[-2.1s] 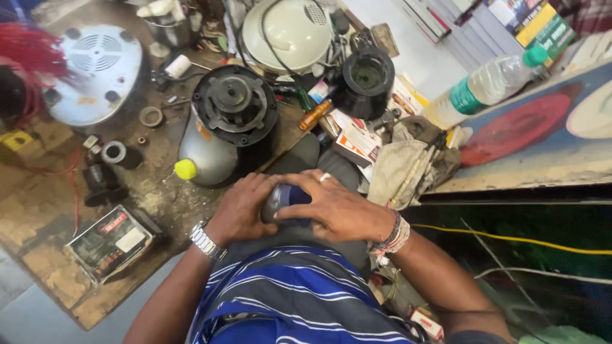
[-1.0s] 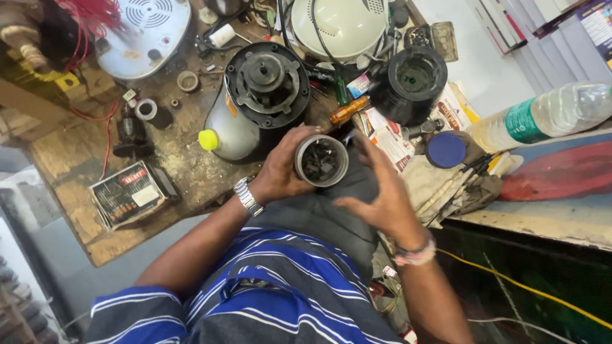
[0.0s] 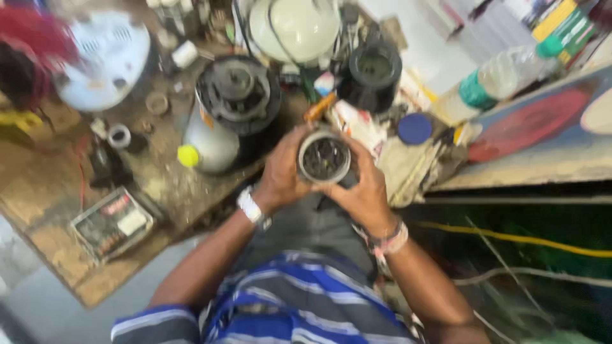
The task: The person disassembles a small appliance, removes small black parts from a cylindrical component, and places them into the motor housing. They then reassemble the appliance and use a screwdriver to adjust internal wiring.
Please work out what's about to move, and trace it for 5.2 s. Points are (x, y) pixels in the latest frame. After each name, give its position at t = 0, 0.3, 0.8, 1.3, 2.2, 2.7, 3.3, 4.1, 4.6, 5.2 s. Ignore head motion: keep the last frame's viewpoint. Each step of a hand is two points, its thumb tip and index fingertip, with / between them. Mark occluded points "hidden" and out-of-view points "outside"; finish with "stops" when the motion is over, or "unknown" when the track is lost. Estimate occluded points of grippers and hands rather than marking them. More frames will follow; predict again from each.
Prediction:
clear plastic jar of small black parts: (324, 158) (311, 161) (316, 163) (319, 164) (318, 159) (293, 162) (288, 165) (312, 160) stops
left hand: (328, 180)/(310, 128) (314, 177)/(302, 130) (314, 180)/(307, 132) (316, 180)/(308, 133) (315, 176)/(308, 129) (297, 192)/(280, 139) (294, 188)/(276, 138) (310, 180)/(299, 130) (308, 181)/(301, 129) (308, 182)/(296, 129)
right hand: (312, 186)/(339, 131) (338, 169)/(340, 150) (336, 175)/(324, 160) (338, 164)/(337, 149) (329, 165)/(325, 144) (293, 187)/(312, 142) (288, 192)/(306, 146) (308, 182)/(310, 153) (310, 168)/(305, 150) (307, 194)/(335, 137)

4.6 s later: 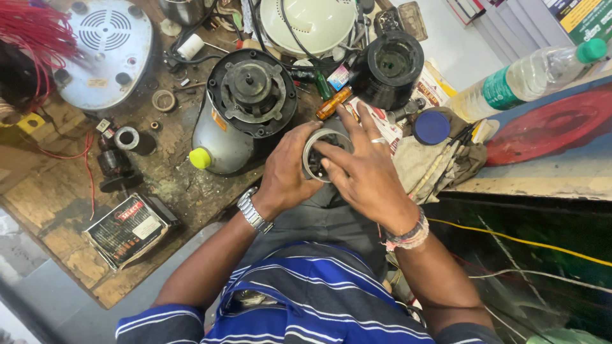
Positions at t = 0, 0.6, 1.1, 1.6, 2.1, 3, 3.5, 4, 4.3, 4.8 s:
clear plastic jar of small black parts: (327, 155) (323, 157) (308, 161) (308, 157) (320, 164) (330, 160) (330, 162) (319, 155) stops
left hand: (322, 177)/(316, 124) (322, 179)/(312, 125) (311, 187)/(298, 135) (311, 182)/(300, 134) (319, 184)/(312, 133) (323, 178)/(320, 127) (324, 179)/(323, 128) (315, 177)/(310, 127) stops
right hand: (327, 165)/(321, 147) (322, 191)/(352, 133) (308, 190)/(329, 144) (308, 190)/(331, 143) (334, 197)/(351, 140) (344, 163)/(340, 147) (335, 170)/(324, 158) (358, 147)/(364, 127) (356, 148)/(361, 132) (341, 167)/(345, 142)

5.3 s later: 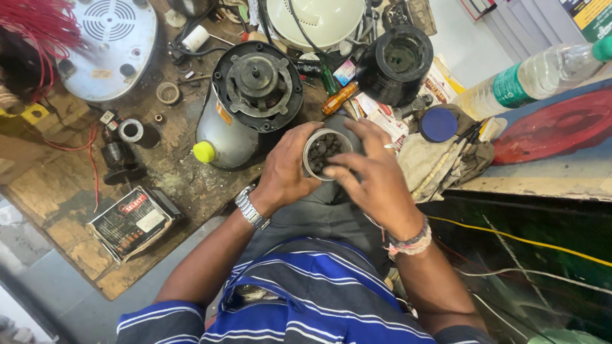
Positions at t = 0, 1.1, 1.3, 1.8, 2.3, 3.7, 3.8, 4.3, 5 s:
clear plastic jar of small black parts: (327, 154) (325, 151) (323, 157) (317, 164) (316, 161) (339, 157) (338, 155) (331, 150) (330, 153)
left hand: (327, 175)/(318, 124) (326, 172)/(317, 122) (321, 185)/(313, 130) (316, 181)/(307, 128) (315, 178)/(308, 127) (329, 174)/(333, 122) (328, 173)/(331, 121) (325, 169)/(324, 118) (322, 173)/(321, 121)
right hand: (328, 173)/(333, 151) (331, 187)/(354, 126) (311, 187)/(343, 135) (306, 187)/(333, 134) (305, 183)/(332, 129) (334, 158)/(335, 144) (333, 155)/(333, 142) (379, 137)/(386, 131) (379, 128)/(378, 126)

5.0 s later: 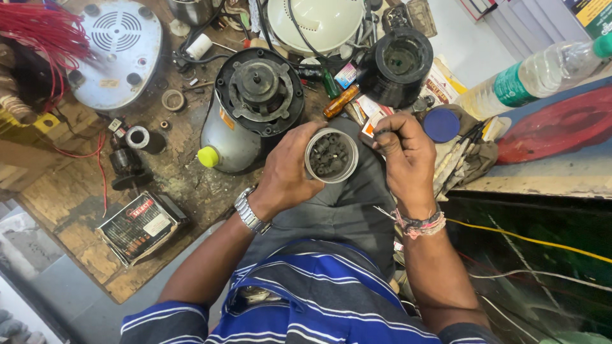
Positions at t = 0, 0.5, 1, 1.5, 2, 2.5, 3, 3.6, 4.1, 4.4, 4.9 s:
clear plastic jar of small black parts: (331, 156) (294, 172) (196, 185) (192, 181) stops
small black rubber washer: (381, 133) (355, 126) (295, 119) (280, 118) (268, 120) (232, 97) (225, 110) (238, 111) (244, 109) (240, 112) hidden
left hand: (324, 175)/(321, 124) (298, 198)/(283, 141) (222, 203)/(177, 169) (215, 198)/(185, 155) (262, 128)/(260, 111) (232, 118)/(234, 100) (222, 118)/(221, 102) (238, 119)/(234, 106) (246, 118)/(238, 106) (241, 120)/(239, 107) (241, 107)/(224, 96)
right hand: (379, 130)/(378, 128) (361, 132)/(362, 123) (299, 127)/(297, 114) (284, 124)/(291, 94) (272, 124)/(279, 99) (259, 128)/(265, 86) (265, 114)/(248, 56) (262, 96)/(258, 50) (260, 94)/(258, 48) (259, 98)/(252, 49) (261, 101)/(250, 51)

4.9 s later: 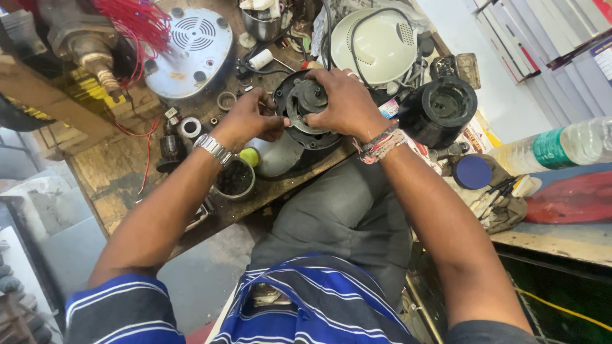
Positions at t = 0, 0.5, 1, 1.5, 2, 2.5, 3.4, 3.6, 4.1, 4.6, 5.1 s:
left hand: (287, 121)/(274, 108) (290, 130)/(273, 83) (286, 126)/(280, 85) (324, 130)/(323, 70) (322, 120)/(321, 75) (322, 118)/(318, 74) (321, 124)/(320, 79) (322, 126)/(319, 76) (324, 122)/(316, 76) (325, 117)/(313, 76) (324, 115)/(313, 74)
right hand: (309, 119)/(310, 73) (340, 134)/(329, 82) (334, 135)/(326, 82) (331, 145)/(339, 133) (329, 142)/(338, 139) (330, 144)/(340, 137) (338, 150)/(338, 137) (339, 148)/(337, 136) (334, 143)/(338, 133) stops

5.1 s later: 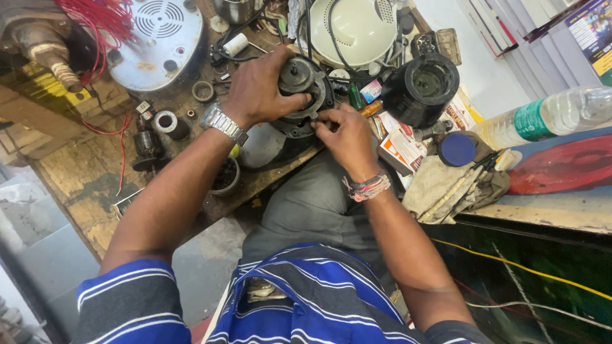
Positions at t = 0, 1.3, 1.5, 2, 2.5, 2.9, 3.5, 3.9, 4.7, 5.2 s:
clear plastic jar of small black parts: (222, 175) (222, 175) (222, 175) (222, 175) (222, 175) (222, 175) (222, 175) (219, 174) (268, 164) (238, 128)
left hand: (305, 99)/(291, 56) (260, 113)/(257, 66) (259, 115)/(254, 66) (258, 123)/(254, 93) (270, 117)/(261, 100) (227, 94)/(223, 89) (210, 116)/(207, 109) (243, 193)/(191, 150) (290, 187)/(240, 139) (259, 145)/(215, 95)
right hand: (316, 127)/(321, 120) (300, 127)/(305, 52) (298, 129)/(305, 56) (285, 105)/(289, 56) (286, 96)/(291, 52) (287, 103)/(290, 59) (309, 124)/(314, 101) (257, 199)/(248, 171) (257, 182)/(259, 146) (265, 196)/(269, 153)

